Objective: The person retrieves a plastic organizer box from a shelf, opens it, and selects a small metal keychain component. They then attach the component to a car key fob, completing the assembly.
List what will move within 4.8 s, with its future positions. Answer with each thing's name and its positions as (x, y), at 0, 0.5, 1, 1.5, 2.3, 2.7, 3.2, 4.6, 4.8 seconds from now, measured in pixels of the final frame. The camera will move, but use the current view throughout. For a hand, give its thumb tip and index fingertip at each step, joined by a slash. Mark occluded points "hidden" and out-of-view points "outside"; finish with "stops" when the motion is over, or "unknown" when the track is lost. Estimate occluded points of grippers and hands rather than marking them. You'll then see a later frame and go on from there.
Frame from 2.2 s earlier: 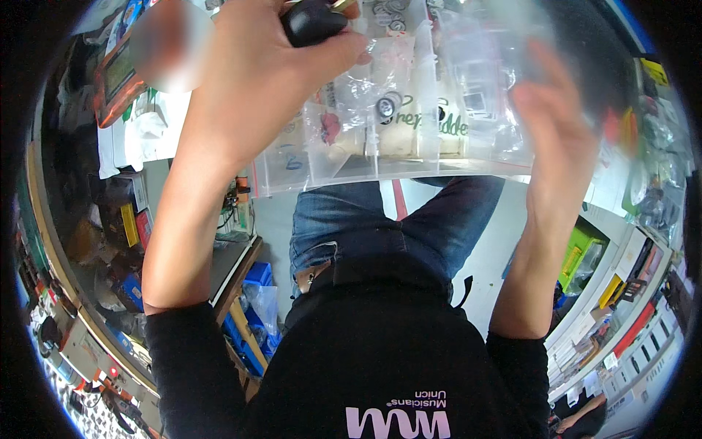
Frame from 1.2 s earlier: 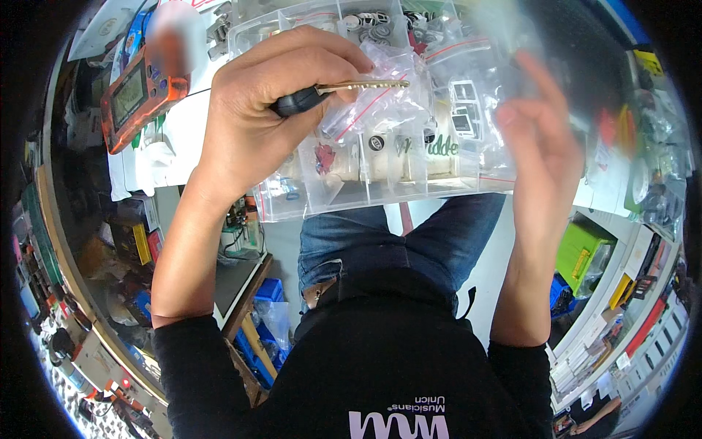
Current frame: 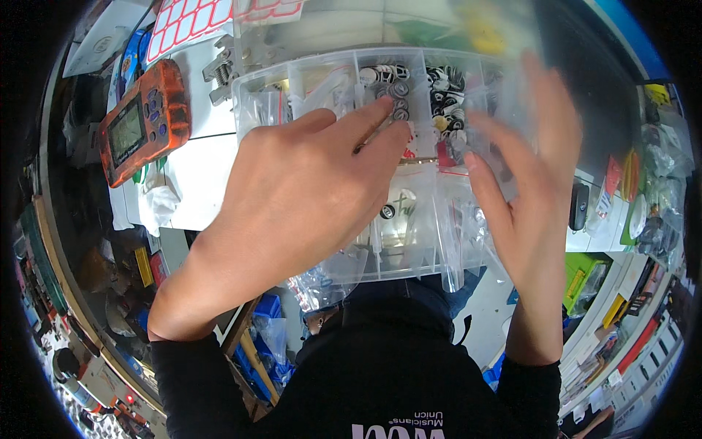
black car key fob with metal blade: (371, 148) (358, 180) (369, 182) (496, 54) (494, 36) (490, 49) (664, 215) (664, 195) (667, 208)
small clear bag of metal emblems: hidden (503, 119) (510, 98) (542, 139) (539, 120) (534, 128) (652, 255) (653, 230) (649, 228)
left hand: (370, 167)/(393, 130) (365, 186)/(375, 146) (409, 173)/(426, 129) (530, 95)/(524, 78) (532, 75)/(520, 66) (534, 93)/(517, 82) (666, 260)/(660, 232) (653, 219)/(654, 207) (661, 237)/(661, 218)
right hand: (485, 160)/(486, 129) (531, 155)/(555, 107) (519, 117)/(525, 103) (561, 153)/(549, 135) (539, 153)/(559, 150) (535, 144)/(549, 137) (643, 248)/(641, 228) (653, 237)/(657, 233) (651, 221)/(649, 202)

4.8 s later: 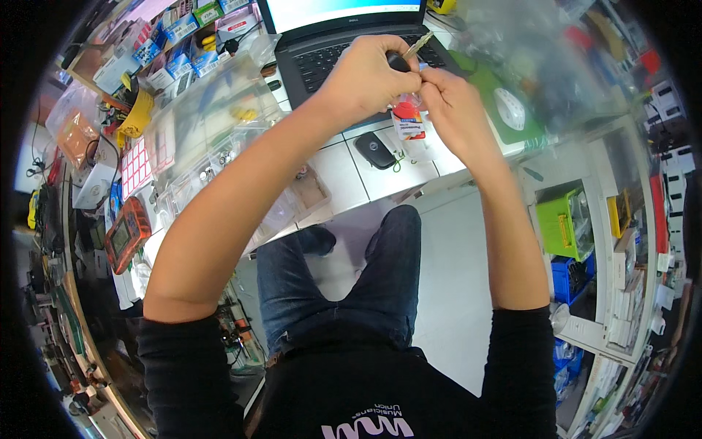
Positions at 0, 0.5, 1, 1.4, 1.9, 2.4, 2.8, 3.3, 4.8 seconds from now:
black car key fob with metal blade: (398, 63) (353, 106) (359, 113) (315, 128) (208, 130) (245, 144) (239, 184) (241, 136) (235, 214)
small clear bag of metal emblems: (412, 92) (419, 90) (411, 91) (359, 94) (246, 132) (257, 143) (258, 148) (261, 141) (211, 173)
left hand: (425, 81)/(415, 74) (393, 79)/(388, 89) (406, 93)/(397, 98) (357, 95)/(355, 102) (234, 132)/(237, 122) (257, 151)/(253, 142) (250, 150)/(262, 148) (263, 146)/(258, 130) (269, 201)/(266, 193)
right hand: (423, 87)/(408, 81) (440, 90)/(422, 76) (426, 105)/(423, 94) (399, 94)/(396, 88) (265, 113)/(275, 113) (255, 131)/(268, 129) (255, 135)/(265, 133) (260, 131)/(269, 130) (281, 202)/(280, 188)

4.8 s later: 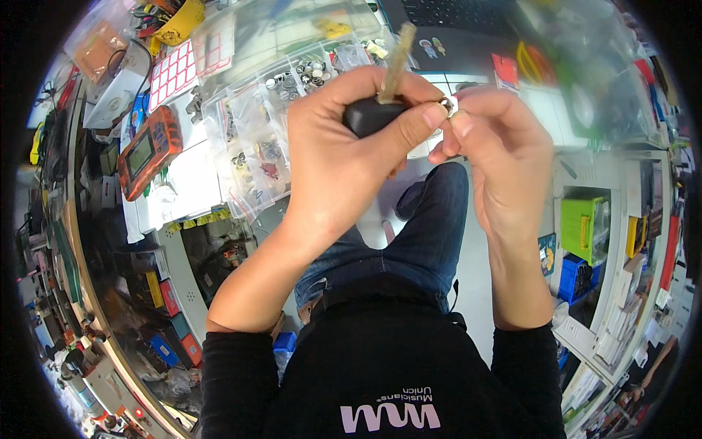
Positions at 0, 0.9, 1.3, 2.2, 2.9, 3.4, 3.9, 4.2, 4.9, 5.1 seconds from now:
black car key fob with metal blade: (373, 119) (370, 131) (380, 154) (386, 146) (388, 146) (391, 150) (389, 146) (390, 143) (393, 144) (400, 149)
small silver car logo emblem: (448, 105) (443, 114) (444, 117) (447, 105) (453, 107) (455, 111) (451, 106) (448, 96) (461, 104) (475, 116)
pale sticker backing paper: (454, 105) (455, 114) (455, 119) (469, 108) (474, 106) (485, 118) (488, 113) (476, 131) hidden hidden
left hand: (438, 114)/(427, 104) (433, 115)/(434, 111) (428, 111)/(443, 109) (430, 97)/(435, 102) (435, 102)/(438, 98) (436, 106)/(438, 105) (434, 98)/(436, 108) (430, 89)/(434, 99) (442, 96)/(444, 96) (458, 109)/(457, 105)
right hand: (454, 120)/(451, 104) (455, 132)/(456, 118) (462, 132)/(460, 118) (488, 116)/(470, 104) (489, 113)/(473, 109) (503, 116)/(490, 112) (509, 115)/(492, 114) (492, 141)/(487, 128) (489, 145)/(500, 135) (503, 140)/(501, 113)

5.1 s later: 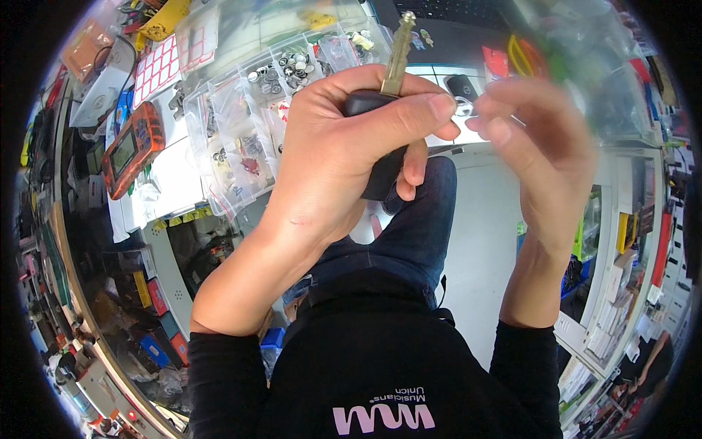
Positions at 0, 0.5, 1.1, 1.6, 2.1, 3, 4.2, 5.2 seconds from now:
black car key fob with metal blade: (381, 143) (389, 168) (381, 126) (378, 146) (371, 138) (353, 128) (357, 129) (346, 114)
small silver car logo emblem: (462, 106) (475, 141) (474, 96) (458, 87) (459, 100) (447, 92) (382, 130) (356, 106)
left hand: (443, 99)/(442, 96) (460, 115)/(462, 130) (461, 112)/(449, 85) (445, 89)/(448, 91) (440, 98)/(433, 100) (418, 89)/(414, 92) (182, 62)/(374, 44) (185, 38)/(348, 15)
right hand: (493, 133)/(491, 105) (493, 154)/(494, 123) (503, 94)/(479, 90) (500, 78)/(477, 73) (482, 103)/(471, 96) (471, 91)/(453, 91) (414, 139)/(427, 122) (393, 135)/(394, 120)

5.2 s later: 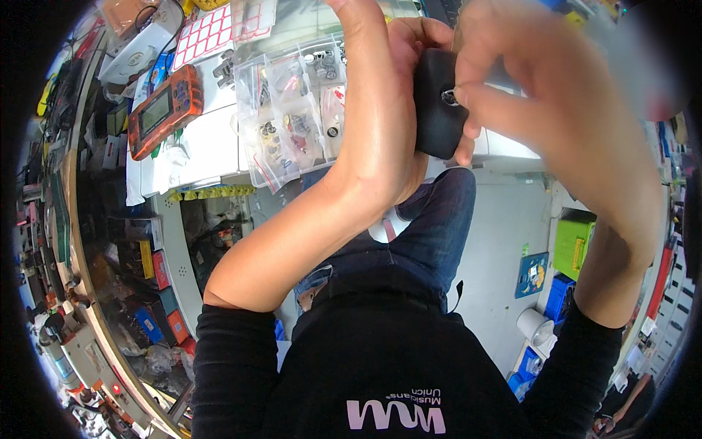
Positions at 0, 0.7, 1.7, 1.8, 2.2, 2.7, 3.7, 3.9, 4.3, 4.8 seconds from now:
black car key fob with metal blade: (441, 102) (436, 92) (410, 56) (403, 56) (374, 54) (400, 63) (385, 76) (394, 75) (444, 88) (412, 65)
small silver car logo emblem: (450, 98) (443, 79) (489, 11) (487, 18) (471, 37) (442, 36) (472, 77) outside outside (459, 61)
left hand: outside/(447, 21) outside/(446, 24) (479, 10)/(473, 25) (472, 12)/(461, 30) (456, 29)/(444, 36) outside (456, 55)/(450, 56) outside/(421, 4) outside outside
right hand: (479, 127)/(477, 117) (474, 95)/(467, 87) (507, 38)/(490, 25) (516, 39)/(499, 30) (492, 46)/(476, 34) (478, 43)/(447, 42) (492, 62)/(495, 64) (505, 23)/(484, 10) (488, 19)/(468, 8) (487, 71)/(487, 69)

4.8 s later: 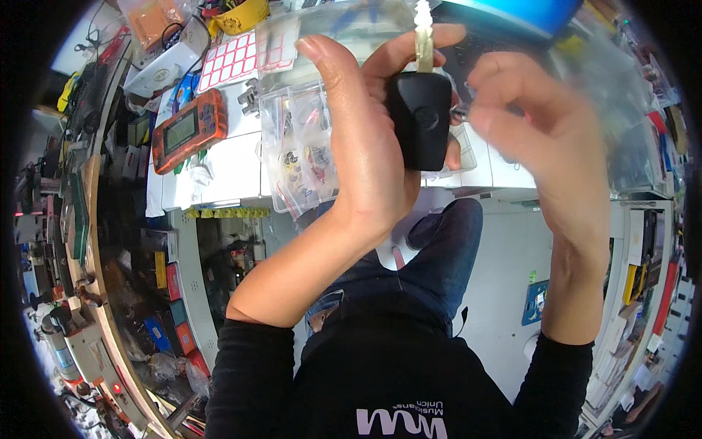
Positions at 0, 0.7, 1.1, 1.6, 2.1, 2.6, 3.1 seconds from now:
black car key fob with metal blade: (421, 119) (415, 111) (415, 111) (418, 117) (442, 136) (477, 132) (484, 141)
small silver car logo emblem: (460, 113) (427, 111) (426, 111) (424, 113) (446, 134) (480, 129) (488, 139)
left hand: (286, 44)/(454, 47) (288, 56)/(419, 34) (309, 53)/(422, 35) (336, 41)/(425, 33) (392, 37)/(441, 40) (480, 132)/(481, 95) (468, 125)/(479, 101)
right hand: (482, 121)/(483, 118) (444, 117)/(451, 115) (443, 119)/(451, 113) (446, 123)/(458, 116) (469, 122)/(448, 101) (506, 125)/(500, 100) (512, 126)/(502, 111)

